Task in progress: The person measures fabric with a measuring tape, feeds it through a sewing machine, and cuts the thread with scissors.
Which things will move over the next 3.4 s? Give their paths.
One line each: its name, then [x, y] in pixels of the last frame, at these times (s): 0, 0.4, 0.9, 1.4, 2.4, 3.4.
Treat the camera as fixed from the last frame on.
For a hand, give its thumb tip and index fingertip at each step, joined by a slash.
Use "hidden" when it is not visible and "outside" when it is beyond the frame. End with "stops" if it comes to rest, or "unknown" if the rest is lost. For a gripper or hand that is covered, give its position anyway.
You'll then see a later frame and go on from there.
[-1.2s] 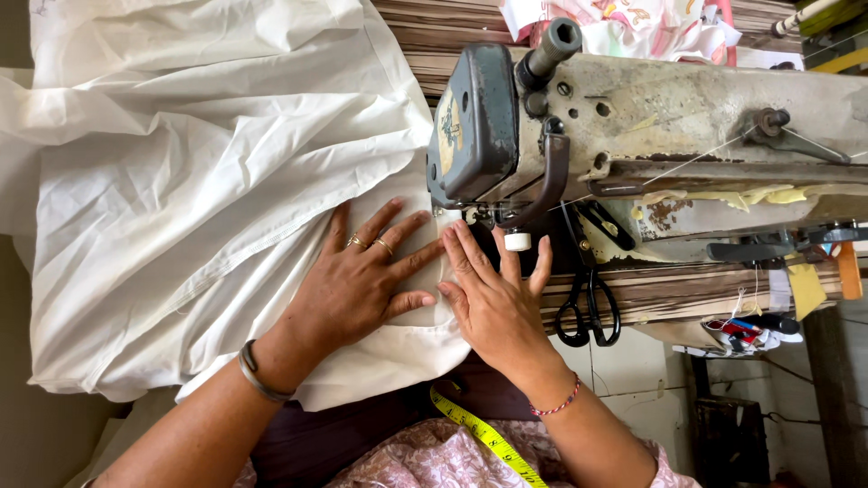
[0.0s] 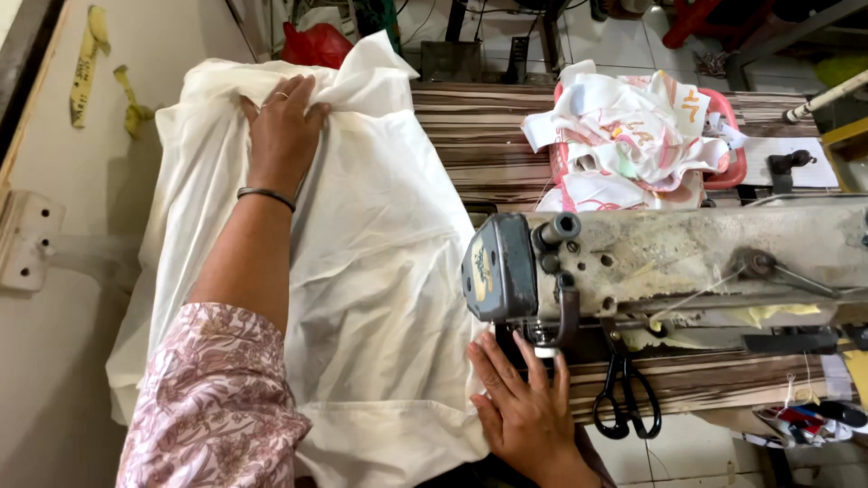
white fabric: [332, 271] [317, 277] [320, 312] [322, 303] [321, 303] [319, 309]
left hand: [326, 110]/[320, 84] [362, 426]/[375, 364] [309, 427]/[281, 436] [447, 405]/[449, 380] [452, 396]/[456, 376] [486, 360]/[464, 329]
right hand: [472, 395]/[471, 346] [480, 409]/[478, 367] [508, 447]/[504, 425] [486, 394]/[488, 381] [497, 390]/[510, 353] [495, 387]/[499, 337]

